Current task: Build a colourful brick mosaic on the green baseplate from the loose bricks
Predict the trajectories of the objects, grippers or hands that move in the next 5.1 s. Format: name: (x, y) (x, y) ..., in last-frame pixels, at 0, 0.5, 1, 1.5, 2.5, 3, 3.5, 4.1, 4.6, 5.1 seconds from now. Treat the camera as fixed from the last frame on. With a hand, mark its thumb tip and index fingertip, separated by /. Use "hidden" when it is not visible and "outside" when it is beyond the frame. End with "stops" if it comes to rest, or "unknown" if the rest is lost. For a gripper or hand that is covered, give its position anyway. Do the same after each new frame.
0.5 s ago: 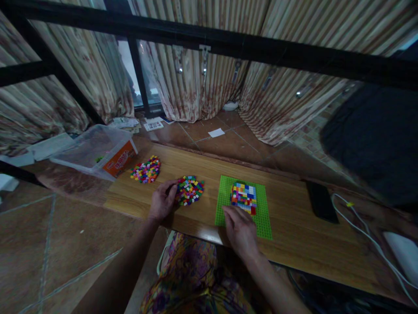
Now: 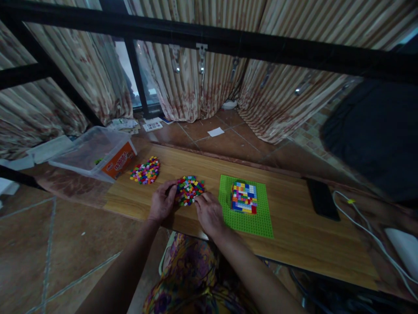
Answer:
small orange brick: hidden hidden hidden hidden hidden hidden hidden hidden (213, 200) (240, 197)
right hand: (196, 203)/(194, 203) (199, 207)/(195, 207) (229, 217)/(224, 219) (244, 218)/(238, 214) (248, 201)/(244, 200) (247, 200)/(244, 200) (245, 201)/(242, 200) (203, 195)/(195, 192) (216, 202)/(209, 198) (243, 202)/(236, 200)

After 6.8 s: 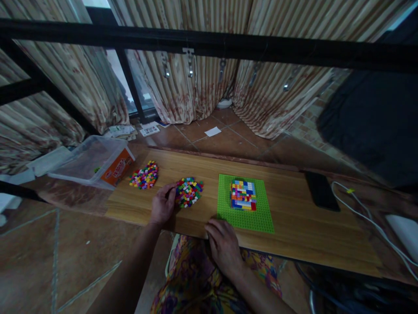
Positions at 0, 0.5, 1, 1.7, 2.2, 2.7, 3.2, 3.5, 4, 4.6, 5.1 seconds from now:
left hand: (175, 190)/(177, 186) (175, 189)/(175, 187) (206, 206)/(207, 198) (184, 210)/(185, 208) (187, 207)/(187, 206) (187, 207)/(186, 207) (210, 201)/(212, 202) (235, 197)/(238, 198) (236, 197)/(241, 190) (233, 194)/(235, 188) (234, 194)/(233, 187)
right hand: (211, 234)/(202, 227) (258, 218)/(259, 206) (260, 217)/(260, 203) (275, 211)/(270, 206) stops

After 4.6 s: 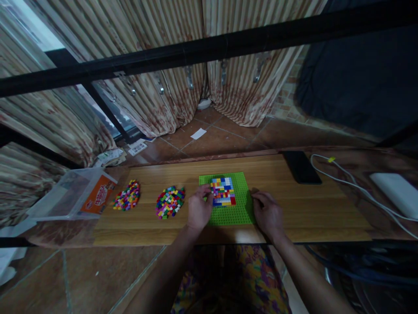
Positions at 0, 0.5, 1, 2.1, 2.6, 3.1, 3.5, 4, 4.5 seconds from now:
left hand: (211, 194)/(212, 188) (213, 194)/(211, 187) (213, 194)/(212, 189) (164, 220)/(167, 219) (196, 210)/(198, 211) (214, 198)/(218, 198) (214, 198)/(218, 200) (214, 197)/(216, 197) (215, 198)/(217, 196)

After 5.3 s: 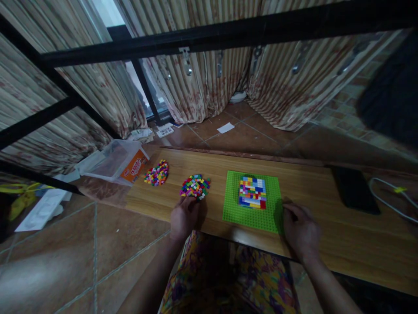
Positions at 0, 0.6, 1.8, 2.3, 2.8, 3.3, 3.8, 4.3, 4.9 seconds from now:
small purple brick: (197, 200) (212, 198) (241, 187) (243, 187) (242, 188) (242, 188) (241, 188) (242, 188) hidden
left hand: (197, 204)/(197, 201) (213, 202)/(212, 199) (238, 192)/(244, 194) (240, 191)/(246, 193) (239, 191)/(245, 193) (239, 191)/(245, 191) (240, 189)/(242, 190) (240, 189)/(242, 191) (170, 189)/(172, 188)

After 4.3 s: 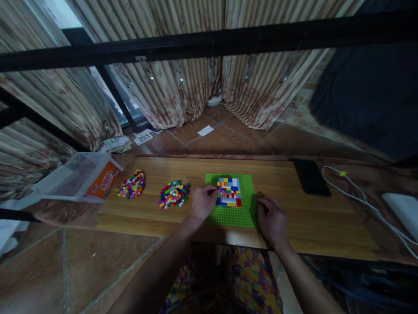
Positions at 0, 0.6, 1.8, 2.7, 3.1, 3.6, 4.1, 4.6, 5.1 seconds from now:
left hand: (217, 192)/(219, 194) (146, 202)/(148, 200) (151, 198)/(154, 196) stops
right hand: (260, 204)/(256, 202) (259, 205)/(256, 201) (196, 218)/(191, 219) (218, 200)/(216, 200) (219, 202)/(217, 201) (218, 203)/(216, 202) (219, 204)/(217, 202) (209, 210)/(207, 207) (181, 206)/(175, 202)

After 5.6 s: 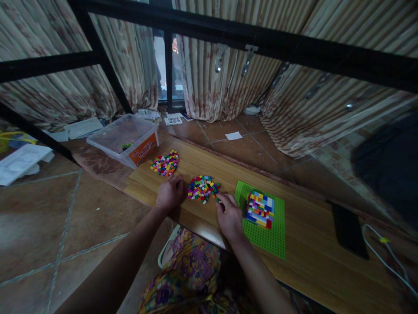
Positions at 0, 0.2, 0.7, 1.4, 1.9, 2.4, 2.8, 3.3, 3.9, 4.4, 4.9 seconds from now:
right hand: (220, 203)/(214, 195) (222, 205)/(216, 198) (227, 219)/(219, 214) (224, 216)/(219, 217) (253, 223)/(249, 223) (257, 214)/(250, 214) (258, 214)/(252, 212) (258, 213)/(252, 214) (258, 213)/(250, 214) (214, 212)/(211, 207) (205, 202)/(204, 202)

